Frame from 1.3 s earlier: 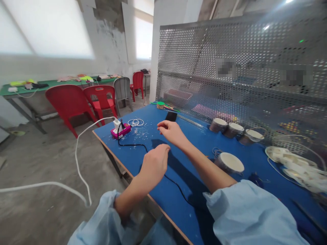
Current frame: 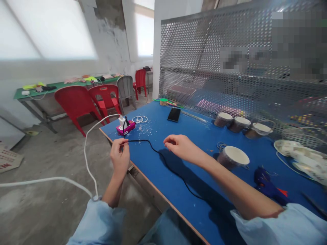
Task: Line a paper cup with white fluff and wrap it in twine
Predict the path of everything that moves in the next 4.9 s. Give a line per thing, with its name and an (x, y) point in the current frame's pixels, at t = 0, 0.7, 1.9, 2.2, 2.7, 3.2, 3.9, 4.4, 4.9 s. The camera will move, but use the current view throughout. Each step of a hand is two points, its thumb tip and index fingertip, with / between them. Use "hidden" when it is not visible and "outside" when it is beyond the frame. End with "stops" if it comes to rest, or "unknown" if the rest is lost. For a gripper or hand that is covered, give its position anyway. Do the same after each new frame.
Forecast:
left hand: (125, 143)/(126, 141) (126, 124)/(120, 119) (121, 118)/(119, 115) (123, 117)/(122, 117) (118, 131)/(113, 125) (205, 196)/(220, 201) (237, 198)/(261, 203) (198, 128)/(194, 130) (199, 125)/(199, 121)
right hand: (166, 144)/(162, 146) (126, 123)/(125, 119) (141, 134)/(141, 131) (158, 153)/(153, 151) (208, 199)/(198, 193) (235, 190)/(225, 187) (243, 187)/(220, 172) (324, 137)/(309, 141) (235, 132)/(236, 136)

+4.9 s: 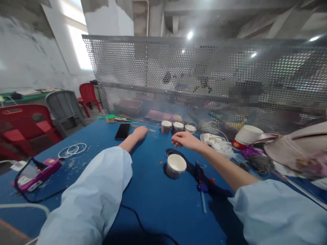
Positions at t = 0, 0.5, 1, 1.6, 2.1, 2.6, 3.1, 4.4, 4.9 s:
twine-wrapped paper cup: (176, 166) (176, 166) (176, 166) (176, 166) (176, 166) (174, 166) (174, 160) hidden (190, 140)
thin metal wire: hidden hidden hidden (151, 129) (154, 132) (153, 129) (144, 156) (146, 163) (154, 170)
right hand: (171, 139)/(173, 142) (169, 143)/(170, 147) (168, 143)/(169, 148) (163, 139)/(163, 141) (158, 125)/(159, 122) (172, 168)/(169, 148) (174, 166)/(172, 148) unknown

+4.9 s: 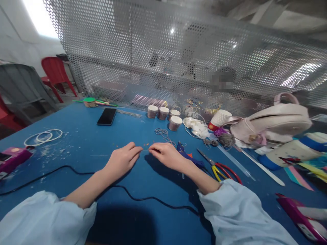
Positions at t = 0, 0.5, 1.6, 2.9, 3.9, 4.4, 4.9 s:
thin metal wire: (141, 150) (138, 152) (143, 153) (128, 143) (121, 136) (111, 138) (91, 158)
red and yellow scissors: (221, 169) (221, 169) (221, 169) (164, 160) (136, 140) (129, 138) (111, 138)
left hand: (139, 153)/(143, 150) (122, 137)/(122, 137) (142, 154)/(143, 156) (130, 143)/(130, 142) (122, 140)/(124, 136) (116, 136)/(116, 136) (101, 138)/(99, 139)
right hand: (149, 151)/(147, 153) (164, 162)/(161, 166) (182, 152)/(179, 149) (158, 163)/(160, 156) (131, 143)/(138, 145) (123, 141)/(131, 142) (104, 145)/(114, 143)

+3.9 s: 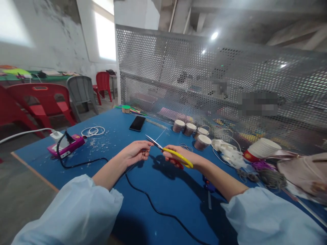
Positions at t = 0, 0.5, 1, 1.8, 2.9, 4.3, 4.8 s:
thin metal wire: (151, 144) (142, 145) (124, 157) (118, 160) (140, 161) (186, 185) (167, 176)
red and yellow scissors: (171, 152) (164, 149) (148, 145) (141, 146) hidden (262, 198) (262, 198)
left hand: (152, 149)/(154, 145) (147, 143)/(147, 143) (134, 142)/(133, 142) (124, 135)/(126, 136) (148, 143)/(147, 142) (181, 167)/(179, 169) (171, 161)/(170, 162)
right hand: (161, 154)/(165, 157) (154, 150)/(159, 152) (138, 149)/(144, 149) (130, 149)/(137, 149) unknown

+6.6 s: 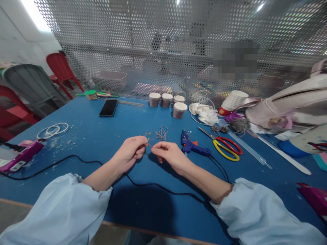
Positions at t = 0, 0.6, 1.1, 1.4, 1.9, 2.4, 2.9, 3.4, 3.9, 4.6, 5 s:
thin metal wire: (143, 144) (139, 153) (142, 152) (142, 153) (141, 157) (142, 158) (142, 154) (146, 171) (148, 155) (146, 158) (147, 157)
blue hot glue gun: (191, 146) (191, 146) (191, 146) (191, 146) (191, 146) (191, 146) (191, 146) (191, 146) (191, 146) (190, 146) (201, 142)
left hand: (150, 141)/(147, 144) (155, 145)/(149, 149) (157, 148)/(151, 152) (156, 149)/(152, 153) (153, 148)/(152, 150) (153, 149)/(152, 151) (156, 150)/(150, 153) (164, 164)/(157, 166) (158, 154)/(153, 156) stops
right hand: (151, 149)/(152, 152) (165, 144)/(160, 146) (153, 150)/(149, 149) (156, 147)/(153, 150) (158, 146)/(155, 147) (156, 150)/(152, 151) (155, 148)/(156, 150) (155, 146)/(155, 146) (166, 145)/(163, 145) (197, 154)/(189, 142) (197, 150)/(195, 139)

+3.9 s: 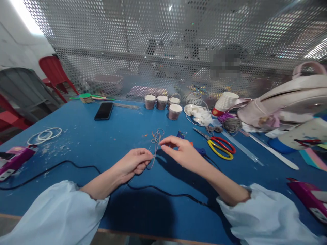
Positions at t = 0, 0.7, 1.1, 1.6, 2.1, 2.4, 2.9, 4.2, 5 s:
thin metal wire: (144, 157) (142, 160) (143, 159) (140, 163) (141, 163) stops
blue hot glue gun: (184, 140) (185, 147) (196, 142) (181, 166) (178, 164) (178, 164) (177, 165) stops
right hand: (162, 147)/(159, 146) (192, 154)/(185, 143) (192, 150)/(190, 140) (176, 170)/(176, 172) (174, 169)/(175, 172) stops

